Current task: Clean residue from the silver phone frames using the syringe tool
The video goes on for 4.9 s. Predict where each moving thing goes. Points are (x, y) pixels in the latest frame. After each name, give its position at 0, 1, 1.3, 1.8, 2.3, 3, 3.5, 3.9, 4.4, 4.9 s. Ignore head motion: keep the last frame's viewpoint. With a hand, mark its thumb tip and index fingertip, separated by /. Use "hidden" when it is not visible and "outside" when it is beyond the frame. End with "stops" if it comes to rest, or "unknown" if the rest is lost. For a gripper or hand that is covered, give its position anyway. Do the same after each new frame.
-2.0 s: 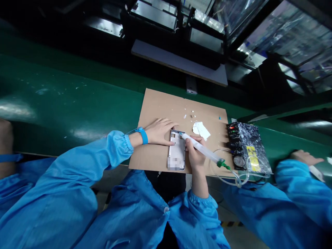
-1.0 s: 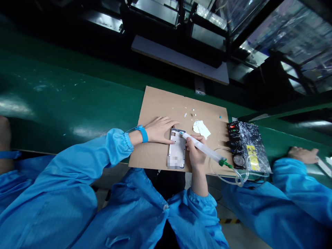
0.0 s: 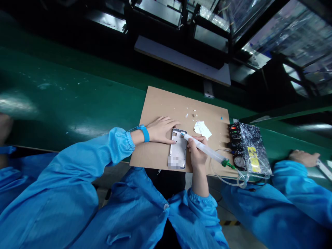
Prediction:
translucent syringe tool with green cap: (206, 149) (206, 149) (206, 149) (206, 149) (205, 148) (205, 149) (206, 148) (206, 150) (209, 152) (213, 155)
silver phone frame: (178, 149) (178, 148) (178, 148) (177, 148) (177, 149) (177, 149) (176, 149) (172, 137) (139, 55) (139, 55)
left hand: (175, 143)/(180, 126) (175, 143)/(181, 125) (175, 143)/(180, 125) (175, 143)/(180, 125) (175, 142)/(180, 125) (175, 142)/(181, 125) (175, 142)/(180, 125) (170, 127)/(173, 110) (124, 79)/(122, 74) (140, 89)/(139, 86)
right hand: (190, 137)/(193, 141) (189, 137)/(193, 140) (189, 137)/(192, 140) (188, 137)/(192, 140) (188, 137)/(192, 139) (188, 136)/(191, 138) (189, 136)/(192, 139) (190, 136)/(195, 138) (193, 137)/(194, 138) (205, 139)/(201, 141)

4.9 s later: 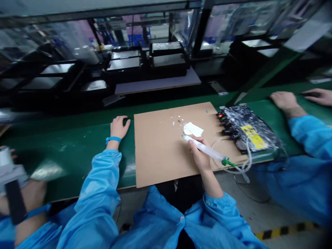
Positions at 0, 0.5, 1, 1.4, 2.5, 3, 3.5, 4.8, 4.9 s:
translucent syringe tool with green cap: (206, 149) (215, 149) (215, 150) (209, 151) hidden (210, 149) (207, 148) (202, 148) (204, 146)
silver phone frame: hidden hidden hidden hidden (46, 137) (78, 112) (83, 108) (174, 148) (175, 150)
left hand: (129, 120)/(128, 118) (136, 123)/(130, 118) (136, 123)/(131, 118) (136, 123)/(131, 118) (138, 122)/(133, 116) (95, 122)/(84, 119) (93, 113)/(78, 112) (173, 149)/(166, 132) (174, 150)/(169, 133)
right hand: (191, 139)/(193, 141) (199, 138)/(202, 139) (199, 138)/(201, 139) (193, 142)/(195, 139) unknown

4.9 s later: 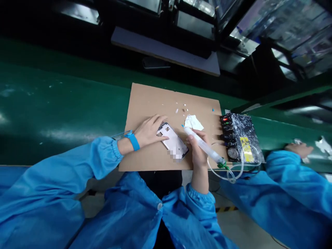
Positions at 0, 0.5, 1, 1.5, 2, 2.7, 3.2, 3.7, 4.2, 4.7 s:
translucent syringe tool with green cap: (203, 145) (193, 147) (191, 146) (192, 146) stops
silver phone frame: (173, 141) (170, 148) (169, 148) stops
right hand: (189, 134)/(191, 132) (176, 139)/(181, 139) (174, 139)/(179, 137) (175, 138)/(180, 136) (175, 138)/(180, 136) stops

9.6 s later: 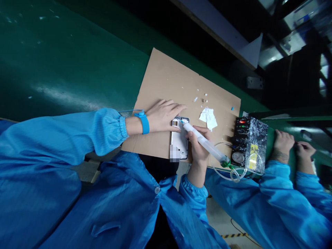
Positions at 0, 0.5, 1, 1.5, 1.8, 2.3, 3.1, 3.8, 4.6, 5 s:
translucent syringe tool with green cap: (204, 142) (204, 142) (204, 142) (209, 145) (210, 145) (210, 146) (209, 144) (207, 144) (219, 151) (210, 145)
silver phone frame: (179, 138) (179, 139) (179, 138) (179, 138) (207, 48) stops
silver phone frame: hidden hidden hidden hidden hidden hidden outside outside (179, 104) (186, 128)
left hand: (179, 128)/(185, 110) (180, 129)/(186, 110) (180, 129)/(186, 110) (177, 127)/(185, 107) (156, 65)/(149, 37) (158, 72)/(150, 78) (155, 64)/(155, 49) (72, 0)/outside (153, 101)/(155, 80) (164, 110)/(167, 94)
right hand: (188, 130)/(193, 130) (187, 130)/(193, 129) (187, 130)/(193, 129) (193, 130)/(196, 130) (196, 130)/(198, 128) (201, 131)/(198, 128) (200, 131)/(196, 128) (201, 132)/(196, 128) (219, 135)/(213, 132) (207, 133)/(207, 128)

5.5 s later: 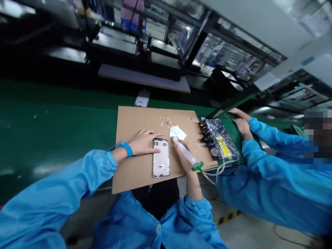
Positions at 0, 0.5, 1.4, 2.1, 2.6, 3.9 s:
translucent syringe tool with green cap: (187, 154) (183, 148) stops
right hand: (175, 144)/(177, 141) (170, 142)/(174, 144) stops

